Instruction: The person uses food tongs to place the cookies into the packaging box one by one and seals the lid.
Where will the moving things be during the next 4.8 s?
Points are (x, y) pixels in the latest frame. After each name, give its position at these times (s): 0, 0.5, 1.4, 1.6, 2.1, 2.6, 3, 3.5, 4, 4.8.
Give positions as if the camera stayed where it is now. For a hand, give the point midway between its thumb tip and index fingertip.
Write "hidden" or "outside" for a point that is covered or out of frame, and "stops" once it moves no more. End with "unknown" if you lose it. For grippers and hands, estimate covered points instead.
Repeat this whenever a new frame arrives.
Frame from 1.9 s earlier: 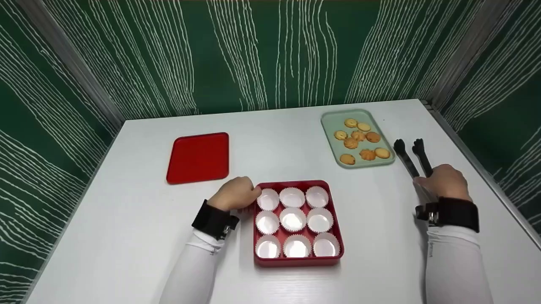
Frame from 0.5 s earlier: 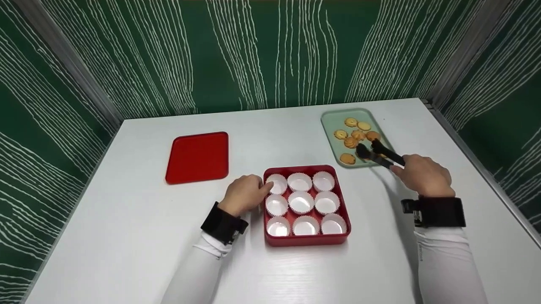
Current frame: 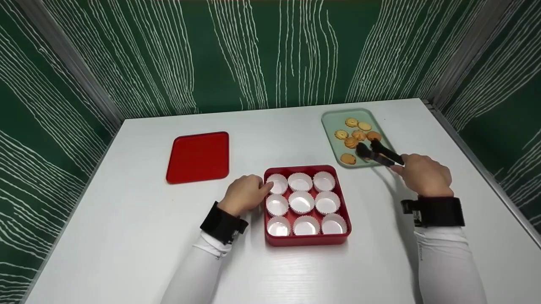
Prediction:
black food tongs: (388, 157) (391, 159) (391, 157) (389, 158) (391, 153) (339, 158) (306, 182) (305, 186) (314, 180) (374, 160)
golden flower-shaped cookie: (369, 156) (369, 156) hidden hidden hidden (304, 150) (278, 181) (276, 183) (279, 189) (279, 189)
left hand: (277, 189) (278, 190) (278, 190) (278, 191) (278, 191) (279, 202) (281, 207) stops
right hand: (407, 165) (411, 169) (410, 166) (406, 165) (407, 158) (364, 165) (331, 185) (330, 190) (338, 182) (394, 161)

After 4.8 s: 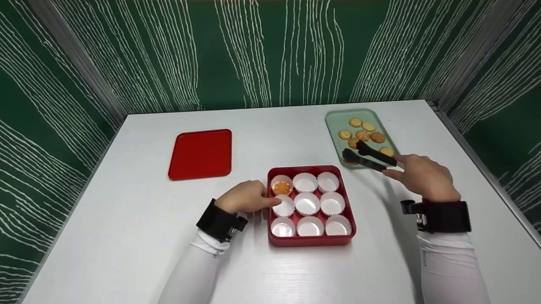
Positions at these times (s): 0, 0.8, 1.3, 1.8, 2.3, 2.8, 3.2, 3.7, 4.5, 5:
black food tongs: (378, 161) (380, 159) (383, 157) (364, 153) (340, 173) (331, 181) (332, 183) (339, 178) (403, 142) (409, 158)
round golden cookie: (353, 161) (357, 154) (358, 149) (340, 143) (313, 169) (305, 179) (304, 181) (303, 186) stops
right hand: (397, 163) (400, 163) (401, 159) (389, 158) (363, 174) (355, 183) (354, 186) (363, 179) (425, 148) (427, 164)

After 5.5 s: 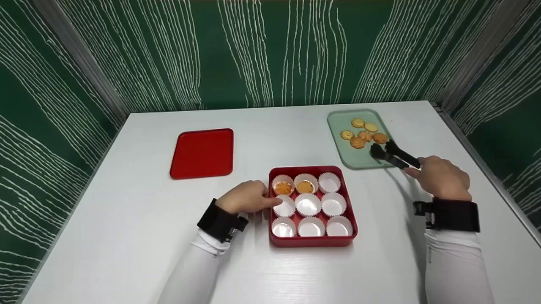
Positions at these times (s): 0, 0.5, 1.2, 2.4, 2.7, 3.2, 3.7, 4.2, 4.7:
black food tongs: (402, 158) (399, 158) (383, 155) (355, 181) (354, 181) (355, 181) (355, 182) (356, 181) (365, 169)
round pale cookie: (382, 152) (379, 151) (356, 144) (329, 180) (328, 179) (329, 180) (328, 181) (329, 183) (326, 187)
right hand: (420, 166) (418, 161) (406, 160) (379, 189) (379, 186) (376, 182) (377, 184) (378, 183) (392, 172)

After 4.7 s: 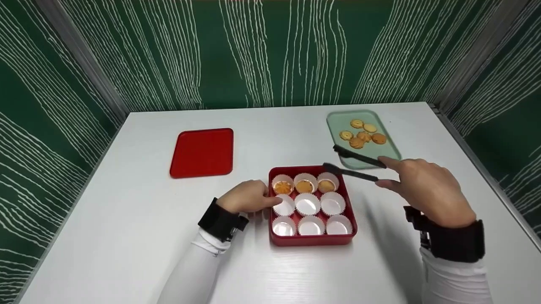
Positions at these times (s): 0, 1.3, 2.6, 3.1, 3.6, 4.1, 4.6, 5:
black food tongs: (364, 168) (377, 152) (370, 146) (328, 193) (318, 209) (318, 209) (362, 152) (373, 139)
golden swirl cookie: (357, 143) (359, 140) hidden (297, 185) (285, 204) stops
left hand: (284, 206) (284, 205) (281, 200) (284, 216) (282, 217) (281, 217) (285, 192) (285, 179)
right hand: (390, 171) (395, 161) (393, 155) (358, 201) (347, 215) (347, 213) (388, 163) (393, 146)

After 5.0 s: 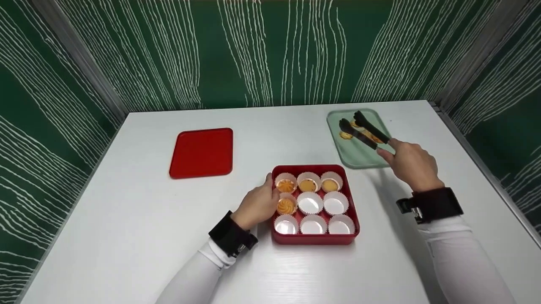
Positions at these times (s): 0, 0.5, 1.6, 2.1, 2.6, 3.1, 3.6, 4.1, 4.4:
black food tongs: (374, 138) (367, 139) (374, 136) (357, 186) (343, 202) (358, 173) (397, 132) (381, 144) (383, 146)
yellow swirl cookie: (346, 134) (346, 134) hidden (318, 174) (309, 200) (309, 207) stops
right hand: (393, 145) (387, 149) (394, 146) (389, 194) (374, 206) (389, 180) (415, 143) (401, 152) (403, 154)

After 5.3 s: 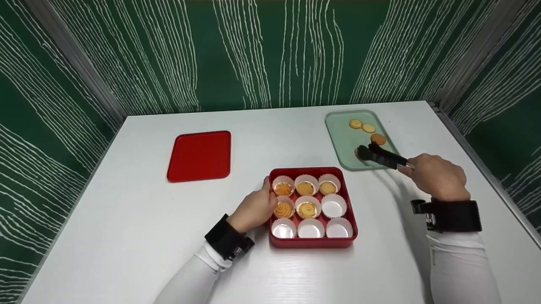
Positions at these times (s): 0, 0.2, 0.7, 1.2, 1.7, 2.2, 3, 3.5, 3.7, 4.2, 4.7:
black food tongs: (391, 160) (389, 160) (380, 142) (384, 143) (378, 148) (365, 193) (372, 157) (389, 123) (381, 120) (369, 119) (369, 119)
golden flower-shaped cookie: (363, 153) (363, 153) (365, 155) (368, 158) (352, 177) (335, 197) (332, 208) stops
right hand: (412, 166) (412, 169) (403, 140) (411, 141) (408, 154) (399, 199) (403, 168) (412, 133) (403, 130) (390, 122) (391, 121)

